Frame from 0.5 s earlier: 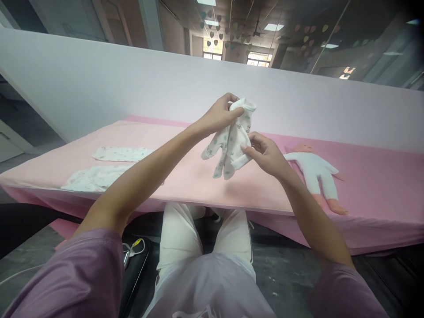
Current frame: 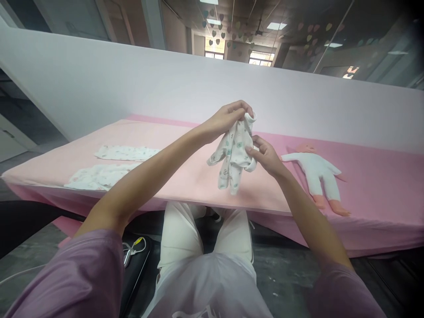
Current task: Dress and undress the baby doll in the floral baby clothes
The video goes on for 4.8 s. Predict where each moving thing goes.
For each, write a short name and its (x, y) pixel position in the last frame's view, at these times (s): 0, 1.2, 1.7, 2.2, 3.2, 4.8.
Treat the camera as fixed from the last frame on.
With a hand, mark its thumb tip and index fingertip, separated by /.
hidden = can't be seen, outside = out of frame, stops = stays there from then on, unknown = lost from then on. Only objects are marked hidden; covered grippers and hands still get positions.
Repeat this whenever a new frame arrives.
white baby top with green floral print: (237, 152) (231, 154) (232, 148) (172, 123) (129, 153) (131, 156)
left hand: (247, 116)/(251, 117) (253, 122)/(253, 115) (224, 148)/(219, 137) (186, 194)/(183, 186) (185, 202)/(186, 199) (127, 147)/(120, 148)
right hand: (247, 147)/(246, 145) (229, 137)/(238, 123) (233, 132)/(223, 132) (154, 115)/(154, 107) (219, 233)/(214, 232) (193, 235)/(186, 231)

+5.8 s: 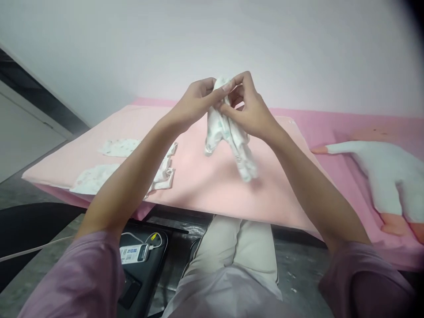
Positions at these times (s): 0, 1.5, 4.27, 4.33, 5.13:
white baby top with green floral print: (227, 131) (262, 134) (132, 148) stops
left hand: (233, 85)/(222, 101) (324, 40)/(303, 33) (257, 271)/(269, 269) (249, 264)/(258, 264) (253, 253)/(251, 267)
right hand: (215, 103)/(224, 98) (298, 77)/(330, 21) unknown

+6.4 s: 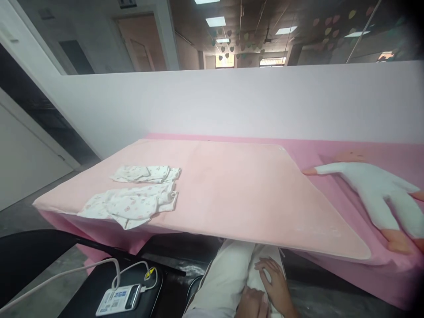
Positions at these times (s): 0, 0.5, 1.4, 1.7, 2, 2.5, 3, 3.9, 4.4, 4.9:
white baby top with pink floral print: (132, 203) (132, 203) (132, 203) (132, 203) (132, 203) (138, 202) (175, 195) (254, 180) (245, 186) (247, 179)
left hand: (269, 297)/(267, 314) outside unknown
right hand: (260, 269)/(256, 270) (265, 271)/(260, 272) (265, 278)/(260, 277) (264, 275)/(260, 276) (265, 273)/(260, 275) (265, 271)/(261, 274) (240, 288)/(232, 287) (290, 154)/(297, 161) (285, 164)/(289, 166) (264, 176)/(269, 177)

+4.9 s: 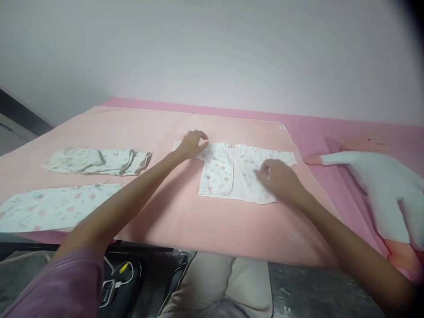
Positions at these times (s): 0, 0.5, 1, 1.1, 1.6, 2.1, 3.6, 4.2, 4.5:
left hand: (208, 144)/(207, 142) (243, 154)/(237, 155) (241, 156)/(233, 156) (242, 156)/(234, 155) (259, 154)/(259, 151) (238, 180)/(240, 171) (221, 182)/(217, 186) (202, 186)/(205, 169) (200, 163)/(199, 151)
right hand: (259, 170)/(265, 172) (247, 177)/(255, 183) (237, 191)/(241, 195) (242, 188)/(248, 197) (296, 190)/(297, 183) (255, 205)/(249, 198) (221, 150)/(231, 150) (204, 161)/(207, 148) (244, 148)/(247, 139)

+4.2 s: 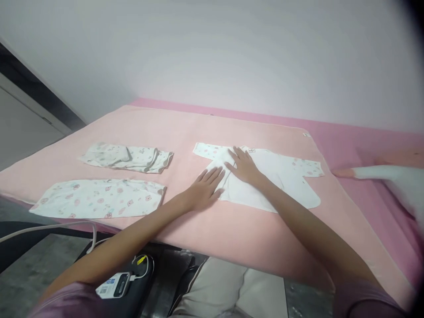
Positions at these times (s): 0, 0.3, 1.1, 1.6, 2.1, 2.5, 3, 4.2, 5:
white baby top with pink floral print: (255, 178) (251, 177) (250, 174) (251, 173) (252, 171) (250, 170) (253, 168) (256, 170) (243, 171)
left hand: (223, 189)/(226, 172) (221, 166)/(219, 154) (213, 146)/(204, 145) (219, 139)/(215, 136) (249, 177)/(244, 161) (250, 195)/(249, 171) (253, 205)/(244, 200) (237, 176)/(228, 180) (354, 226)/(372, 232)
right hand: (224, 164)/(227, 151) (267, 153)/(269, 144) (298, 163)/(305, 163) (287, 159)/(290, 147) (262, 189)/(259, 169) (260, 194)/(256, 175) (267, 197)/(268, 198) (316, 166)/(318, 185) unknown

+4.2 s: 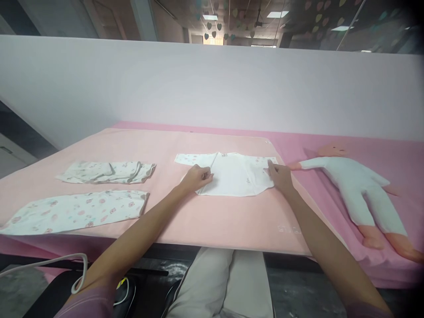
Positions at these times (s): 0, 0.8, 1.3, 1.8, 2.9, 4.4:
white baby top with pink floral print: (232, 174) (222, 177) (222, 177) (222, 177) (222, 177) (212, 179)
baby doll with white cloth body: (350, 179) (350, 179) (353, 180) (313, 158) (240, 171) (238, 173)
left hand: (212, 176)/(204, 180) (300, 201)/(312, 204) (315, 170)/(307, 164) (276, 145)/(271, 143) (199, 144)/(202, 146) (198, 154)/(197, 158)

